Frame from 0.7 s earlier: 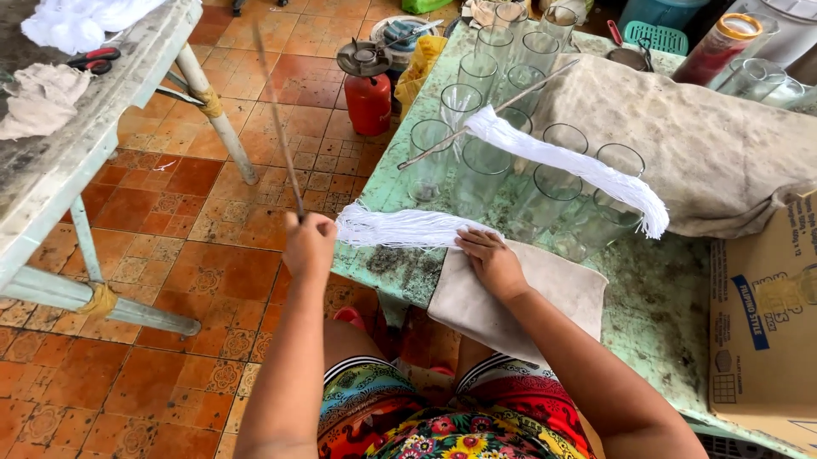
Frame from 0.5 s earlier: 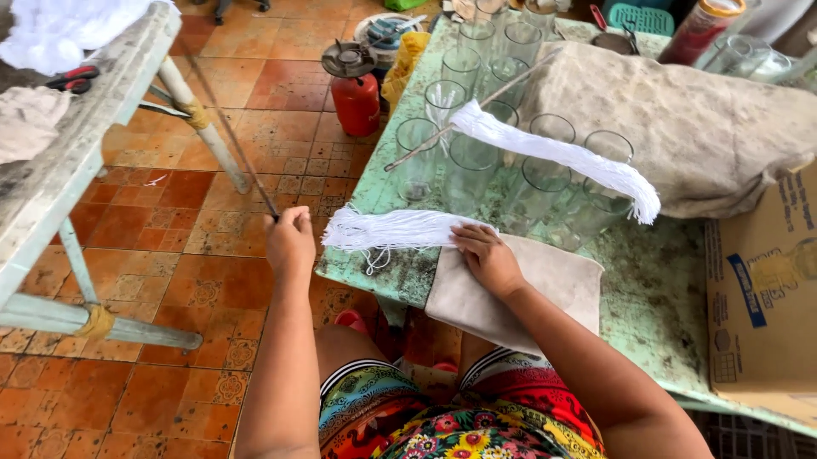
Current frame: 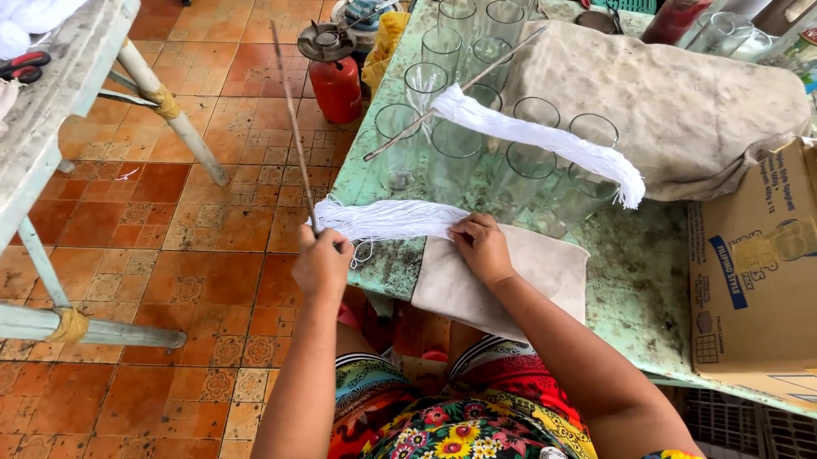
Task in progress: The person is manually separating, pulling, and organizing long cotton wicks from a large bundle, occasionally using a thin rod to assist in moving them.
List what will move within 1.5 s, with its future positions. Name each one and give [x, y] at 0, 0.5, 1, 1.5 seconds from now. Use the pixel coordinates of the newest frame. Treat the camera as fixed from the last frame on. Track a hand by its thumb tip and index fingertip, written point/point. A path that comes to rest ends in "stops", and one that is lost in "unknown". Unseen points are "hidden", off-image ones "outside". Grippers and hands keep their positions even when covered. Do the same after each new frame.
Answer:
thin brown rod: [295, 131] [319, 148] [229, 127] [283, 125]
left hand: [346, 243]/[341, 247] [364, 259]/[353, 256] [300, 231]/[297, 236] [344, 235]/[333, 225]
right hand: [451, 234]/[453, 231] [447, 235]/[442, 219] [448, 234]/[440, 226] [457, 232]/[447, 209]

